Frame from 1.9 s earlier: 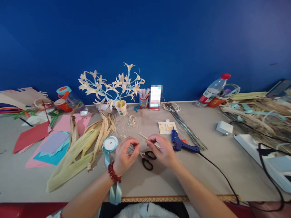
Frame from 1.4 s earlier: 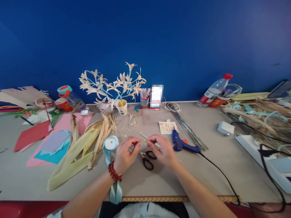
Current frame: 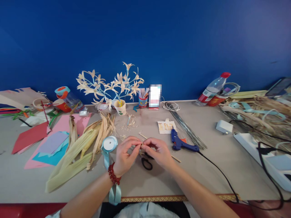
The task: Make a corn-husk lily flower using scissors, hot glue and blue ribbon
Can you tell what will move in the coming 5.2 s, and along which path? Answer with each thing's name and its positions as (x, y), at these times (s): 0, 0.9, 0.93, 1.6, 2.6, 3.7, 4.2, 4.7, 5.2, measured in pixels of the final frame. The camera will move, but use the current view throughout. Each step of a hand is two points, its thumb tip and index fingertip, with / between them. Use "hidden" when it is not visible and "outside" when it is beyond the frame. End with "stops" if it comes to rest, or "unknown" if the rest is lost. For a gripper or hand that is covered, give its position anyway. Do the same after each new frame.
blue hot glue gun: (178, 143) (178, 143) (178, 143) (178, 143) (178, 143) (166, 139) (172, 136) (172, 137) (171, 138)
small corn husk piece: (140, 147) (143, 146) (143, 145) (142, 145) (142, 144) (141, 142) (136, 139) (152, 159) (144, 150)
left hand: (139, 146)/(142, 145) (141, 147)/(143, 146) (142, 148)/(143, 146) (140, 146)/(142, 147) (139, 144)/(141, 144) (140, 145)/(140, 143) (134, 140)/(134, 138) (147, 158)/(151, 158) (142, 151)/(145, 151)
right hand: (142, 146)/(143, 149) (145, 146)/(145, 146) (145, 145)/(145, 146) (144, 146)/(144, 144) (164, 135)/(155, 124) (174, 145)/(168, 138) (180, 142)/(173, 135) (179, 143)/(173, 136) (182, 138)/(179, 135)

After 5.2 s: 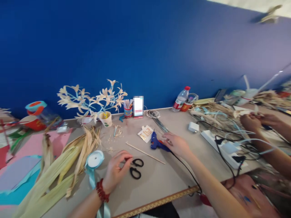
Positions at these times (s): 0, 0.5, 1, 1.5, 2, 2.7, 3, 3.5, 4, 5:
right hand: (164, 141)/(162, 138) (172, 134)/(173, 134) (174, 136)/(172, 136) (167, 133)/(167, 134) (172, 131)/(169, 131) (171, 134)/(169, 135) stops

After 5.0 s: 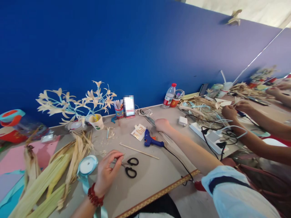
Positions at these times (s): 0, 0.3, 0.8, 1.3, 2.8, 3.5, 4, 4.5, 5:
small corn husk piece: (123, 156) (124, 155) (118, 150) stops
thin green floral wire: hidden (158, 126) (123, 151) (118, 151) (115, 155) (115, 155) (116, 154) stops
left hand: (121, 158)/(123, 156) (120, 159)/(122, 156) (117, 151)/(118, 151) (114, 150)/(114, 149) (114, 150)/(116, 147) (113, 150)/(115, 148) (113, 149)/(115, 147) (113, 149)/(114, 147) (114, 150)/(113, 150)

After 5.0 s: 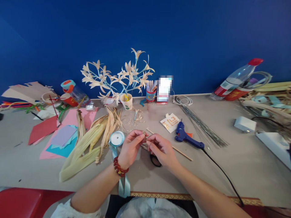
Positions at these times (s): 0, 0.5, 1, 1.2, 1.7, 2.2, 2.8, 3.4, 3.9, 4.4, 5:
small corn husk piece: (145, 136) (146, 138) (146, 137) (146, 137) (148, 139) (150, 142) (150, 141) (150, 141) (148, 142) (150, 141) (147, 137)
left hand: (144, 136)/(142, 135) (144, 137)/(143, 137) (145, 137)/(144, 139) (146, 137)/(145, 138) (146, 138)/(146, 140) (150, 143)/(148, 144) (150, 143)/(149, 144) (148, 142)/(149, 144) (149, 143)/(148, 144) (150, 143)/(150, 145) (145, 136)/(145, 139)
right hand: (148, 142)/(147, 144) (147, 143)/(148, 145) (146, 143)/(148, 147) (146, 143)/(148, 147) (150, 143)/(151, 145) (152, 141)/(150, 142) (152, 140)/(152, 142) (151, 139)/(152, 142) (150, 141)/(151, 142) (153, 140)/(155, 143) (178, 134)/(176, 128)

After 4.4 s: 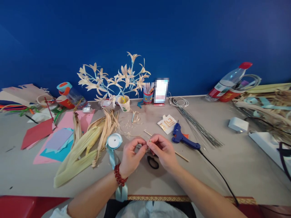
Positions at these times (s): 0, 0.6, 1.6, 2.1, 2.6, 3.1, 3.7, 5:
blue hot glue gun: (180, 136) (181, 136) (187, 127) (184, 134) (165, 143) (164, 144) stops
small corn husk piece: (147, 143) (144, 139) (145, 142) (143, 140) (140, 136) stops
left hand: (146, 145)/(147, 147) (142, 138)/(142, 141) (143, 139)/(143, 142) (142, 138)/(142, 141) (139, 136)/(138, 138) (140, 137)/(139, 140) stops
right hand: (149, 142)/(152, 145) (174, 136)/(172, 130) (187, 133)/(183, 130) (178, 138)/(175, 140) (160, 149)/(161, 150) (159, 149)/(161, 152) stops

